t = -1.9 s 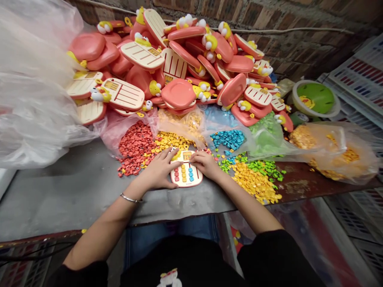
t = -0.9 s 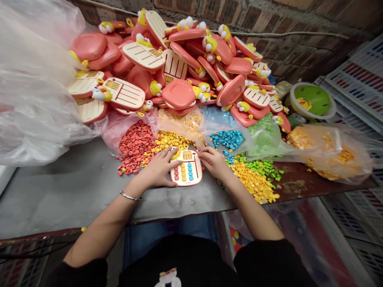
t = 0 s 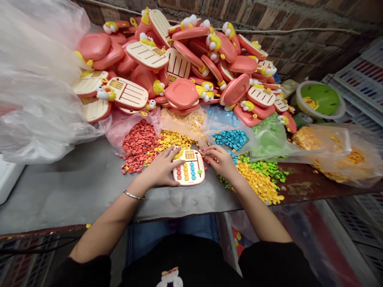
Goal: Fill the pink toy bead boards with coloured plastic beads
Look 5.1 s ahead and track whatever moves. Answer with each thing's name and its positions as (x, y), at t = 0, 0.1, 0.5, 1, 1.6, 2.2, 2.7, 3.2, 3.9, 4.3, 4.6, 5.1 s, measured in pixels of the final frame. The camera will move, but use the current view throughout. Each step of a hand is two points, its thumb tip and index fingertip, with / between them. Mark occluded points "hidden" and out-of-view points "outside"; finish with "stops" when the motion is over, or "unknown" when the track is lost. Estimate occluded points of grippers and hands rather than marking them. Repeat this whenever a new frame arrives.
right hand: (206, 155)/(202, 157) (200, 152)/(197, 154) (196, 153)/(194, 157) (221, 161)/(220, 162) (197, 153)/(194, 153) (196, 160)/(200, 163) (209, 158)/(205, 159) (198, 153)/(196, 156) (242, 168)/(240, 167) (243, 164)/(239, 164) (244, 163)/(242, 163) (234, 166)/(236, 167)

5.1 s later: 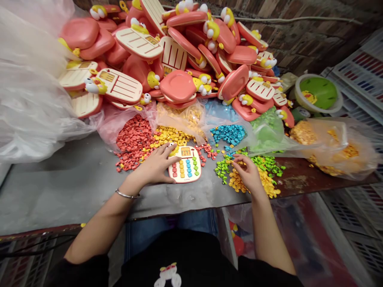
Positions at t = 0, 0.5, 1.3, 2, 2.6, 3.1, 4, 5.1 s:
pink and cream toy bead board: (185, 165) (185, 165) (184, 165) (184, 165) (185, 166) (184, 165) (181, 177) (226, 186)
orange plastic bead: (232, 162) (214, 172) (206, 172) hidden hidden hidden hidden hidden
left hand: (174, 181)/(180, 159) (174, 180)/(181, 159) (173, 181)/(180, 160) (174, 181)/(180, 160) (174, 182)/(180, 160) (174, 182)/(180, 160) (184, 162)/(185, 156) (181, 161)/(182, 145)
right hand: (232, 161)/(234, 163) (215, 174)/(214, 171) (207, 174)/(204, 175) (192, 149)/(192, 153) (193, 150)/(192, 148) (193, 150)/(192, 149) (188, 171)/(185, 159) (250, 184)/(245, 179)

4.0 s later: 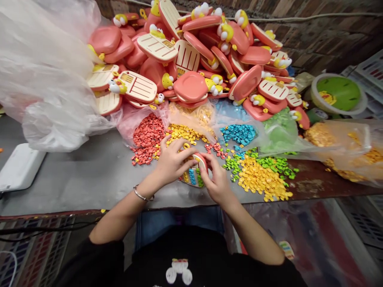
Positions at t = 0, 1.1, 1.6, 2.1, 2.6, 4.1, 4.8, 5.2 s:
pink and cream toy bead board: (194, 171) (236, 184) hidden hidden hidden hidden hidden hidden
pink and cream toy bead board: (273, 91) (273, 91) (273, 91) (273, 91) (274, 90) (195, 176) (196, 175) (200, 177)
red plastic bead: hidden hidden hidden hidden hidden hidden (190, 164) (190, 175)
left hand: (197, 157)/(197, 153) (193, 157)/(194, 142) (183, 147)/(181, 144) (182, 147)/(180, 145) (179, 144)/(177, 144) (180, 173)/(189, 160) (185, 173)/(192, 158) (188, 169)/(193, 158)
right hand: (200, 166)/(198, 154) (262, 182)/(256, 178) unknown

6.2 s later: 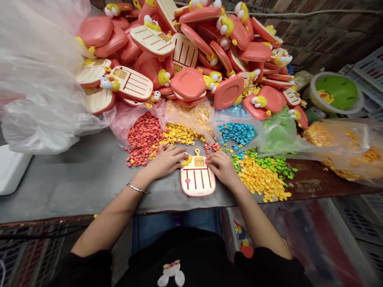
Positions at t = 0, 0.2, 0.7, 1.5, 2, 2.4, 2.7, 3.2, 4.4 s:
pink and cream toy bead board: (197, 176) (197, 177) (198, 177) (198, 176) (198, 176) (197, 176) (197, 176) (194, 168) (194, 171)
left hand: (184, 162)/(189, 158) (184, 163)/(189, 158) (186, 164)/(189, 160) (184, 162)/(188, 158) (184, 162)/(188, 158) (184, 163)/(187, 159) (184, 163)/(188, 158) (180, 160)/(183, 152) (181, 159)/(184, 154)
right hand: (207, 163)/(206, 166) (208, 170)/(207, 172) (189, 174)/(184, 174) (209, 154)/(206, 157) (207, 161)/(205, 163) (194, 169)/(192, 172) (189, 178)/(188, 179) (205, 151)/(202, 152) (202, 146)/(195, 147)

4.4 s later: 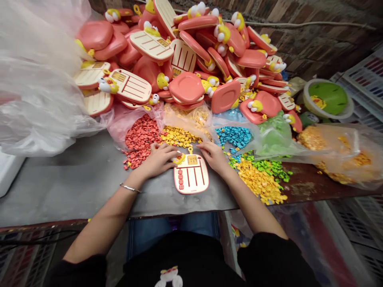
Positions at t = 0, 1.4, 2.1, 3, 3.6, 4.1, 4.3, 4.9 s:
yellow plastic bead: hidden (197, 157) (199, 166) (192, 179) (186, 189) stops
right hand: (199, 149)/(192, 150) (199, 159)/(197, 160) (197, 167)/(198, 167) (181, 172)/(182, 173) (202, 158)/(198, 158) (199, 159)/(196, 159) (198, 161)/(197, 163) (187, 170)/(184, 171)

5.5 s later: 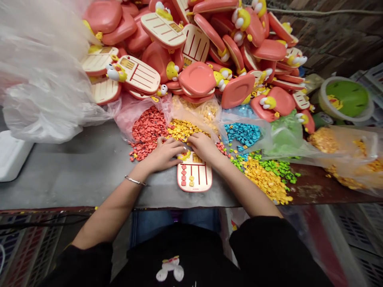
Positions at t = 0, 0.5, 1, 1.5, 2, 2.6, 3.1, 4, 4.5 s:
right hand: (190, 144)/(188, 146) (206, 158)/(204, 154) (207, 164)/(203, 165) (195, 167)/(191, 163) (193, 139)/(190, 141) (204, 154)/(200, 154) (206, 153)/(201, 153) (198, 167)/(195, 166) (216, 152)/(212, 151)

